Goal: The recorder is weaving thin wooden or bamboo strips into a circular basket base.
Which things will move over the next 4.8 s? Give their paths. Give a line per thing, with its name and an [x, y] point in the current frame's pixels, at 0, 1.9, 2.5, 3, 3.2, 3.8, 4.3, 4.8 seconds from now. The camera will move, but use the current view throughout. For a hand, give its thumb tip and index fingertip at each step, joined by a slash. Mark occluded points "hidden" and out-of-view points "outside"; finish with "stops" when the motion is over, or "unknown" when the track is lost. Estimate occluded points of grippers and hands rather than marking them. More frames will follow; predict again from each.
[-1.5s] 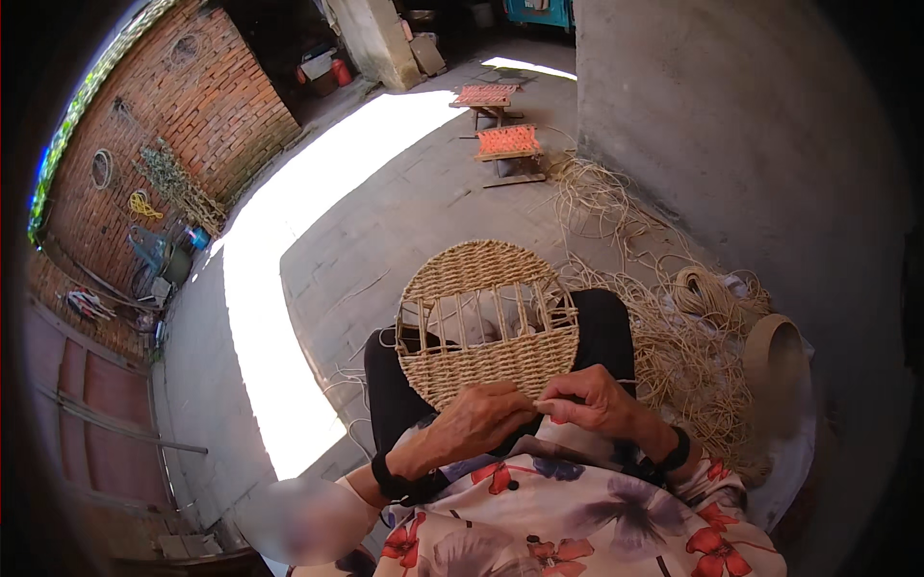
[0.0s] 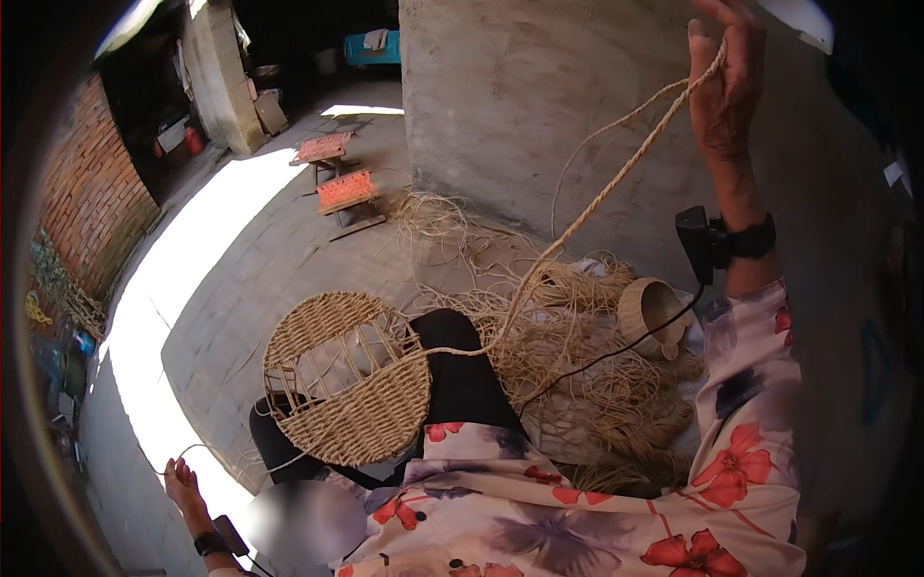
long tan weaving cord: [577, 224] [421, 392] [431, 343] [406, 343] [390, 350] [382, 358] [351, 363] [344, 374]
left hand: [167, 463]/[170, 458] [410, 397]/[406, 395] [401, 358]/[409, 320] [379, 349]/[381, 320] [382, 354]/[382, 322] [365, 360]/[372, 323] [320, 367]/[325, 338] [326, 385]/[324, 342]
right hand: [688, 27]/[697, 2] [438, 390]/[433, 382] [451, 341]/[457, 336] [430, 339]/[423, 324] [404, 358]/[394, 345] [404, 361]/[403, 355] [377, 354]/[375, 346] [367, 370]/[366, 365]

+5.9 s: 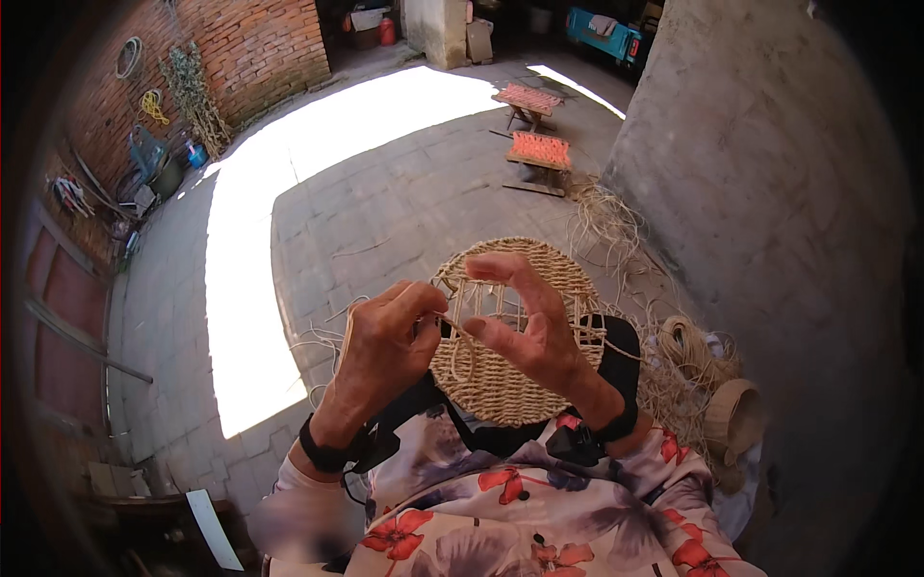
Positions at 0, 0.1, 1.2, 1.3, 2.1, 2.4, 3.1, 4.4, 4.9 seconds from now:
round woven basket base: [515, 329] [513, 329] [503, 321] [501, 320] [492, 322] [494, 323] [470, 325] [477, 322] [495, 321]
long tan weaving cord: [449, 322] [460, 309] [407, 302] [406, 304] [445, 324] [445, 330] [417, 297] [439, 331] [443, 330]
left hand: [424, 317]/[432, 306] [449, 309]/[456, 296] [372, 301]/[383, 284] [372, 304]/[382, 290] [432, 341]/[436, 327] [437, 350]/[437, 337] [413, 317]/[410, 310] [415, 342]/[411, 335] [425, 347]/[423, 336]
right hand: [475, 315]/[482, 270] [475, 314]/[456, 306] [483, 291]/[480, 277] [476, 292]/[471, 277] [489, 292]/[488, 290] [484, 292]/[484, 291] [447, 310]/[433, 301] [496, 309]/[495, 311] [501, 327]/[500, 323]

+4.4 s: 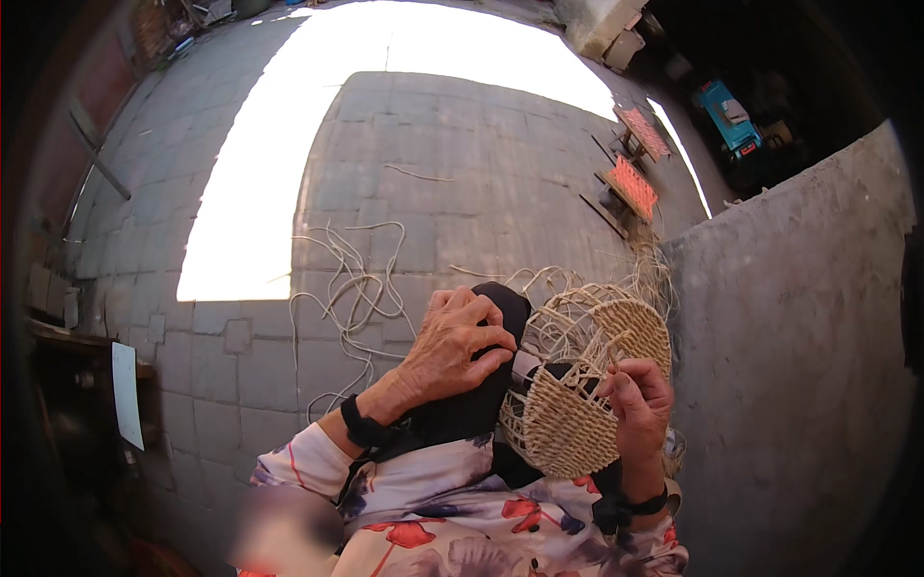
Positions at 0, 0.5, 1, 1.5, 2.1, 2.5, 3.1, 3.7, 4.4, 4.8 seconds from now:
round woven basket base: [586, 375] [594, 378] [593, 379] [595, 382] [614, 387] [614, 387] [614, 388] [591, 380] [595, 382] [599, 385]
long tan weaving cord: [541, 361] [540, 358] [533, 358] [496, 311] [530, 392] [535, 431] [497, 344] [505, 333] [524, 349] [511, 351]
left hand: [503, 354]/[505, 345] [508, 362]/[513, 351] [514, 365]/[519, 352] [454, 276]/[452, 278] [505, 459]/[511, 455] [520, 445]/[539, 430] [463, 327]/[466, 314] [469, 292]/[478, 276] [513, 333]/[504, 335] [493, 325]/[482, 328]
right hand: [615, 377]/[609, 375] [596, 385]/[600, 385] [545, 368]/[552, 366] [605, 371]/[598, 368] [517, 420]/[506, 433] [533, 454]/[520, 462] [533, 414]/[556, 388] [560, 360]/[561, 353] [565, 380]/[567, 365] [567, 343]/[575, 320]

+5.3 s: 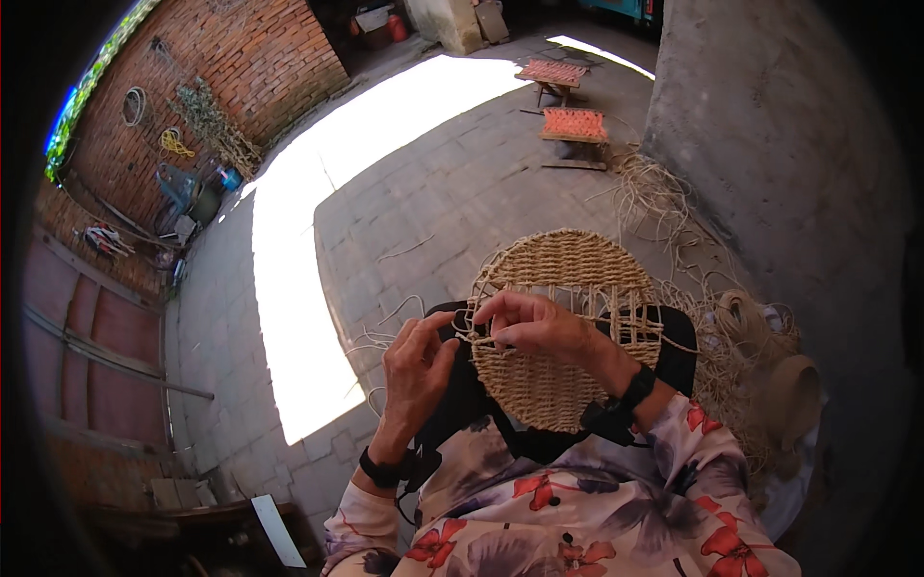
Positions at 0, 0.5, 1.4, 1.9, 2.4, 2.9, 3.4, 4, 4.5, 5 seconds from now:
long tan weaving cord: [469, 338] [485, 350] [458, 316] [458, 313] [460, 313] [459, 311] [457, 312] [455, 311] [455, 311] [445, 325]
left hand: [453, 344]/[450, 319] [476, 366]/[480, 357] [467, 347]/[463, 344] [467, 348]/[464, 342] [465, 348]/[465, 342] [466, 348]/[466, 343] [461, 344]/[462, 342] [457, 338]/[462, 345] [449, 338]/[462, 344] [384, 333]/[395, 342]
right hand: [501, 337]/[480, 324] [491, 325]/[478, 319] [505, 332]/[495, 327] [520, 353]/[518, 346] [525, 338]/[528, 331] [555, 316]/[550, 310] [550, 331]/[547, 320] [537, 347]/[545, 338] [551, 345]/[548, 338] [586, 336]/[577, 316]

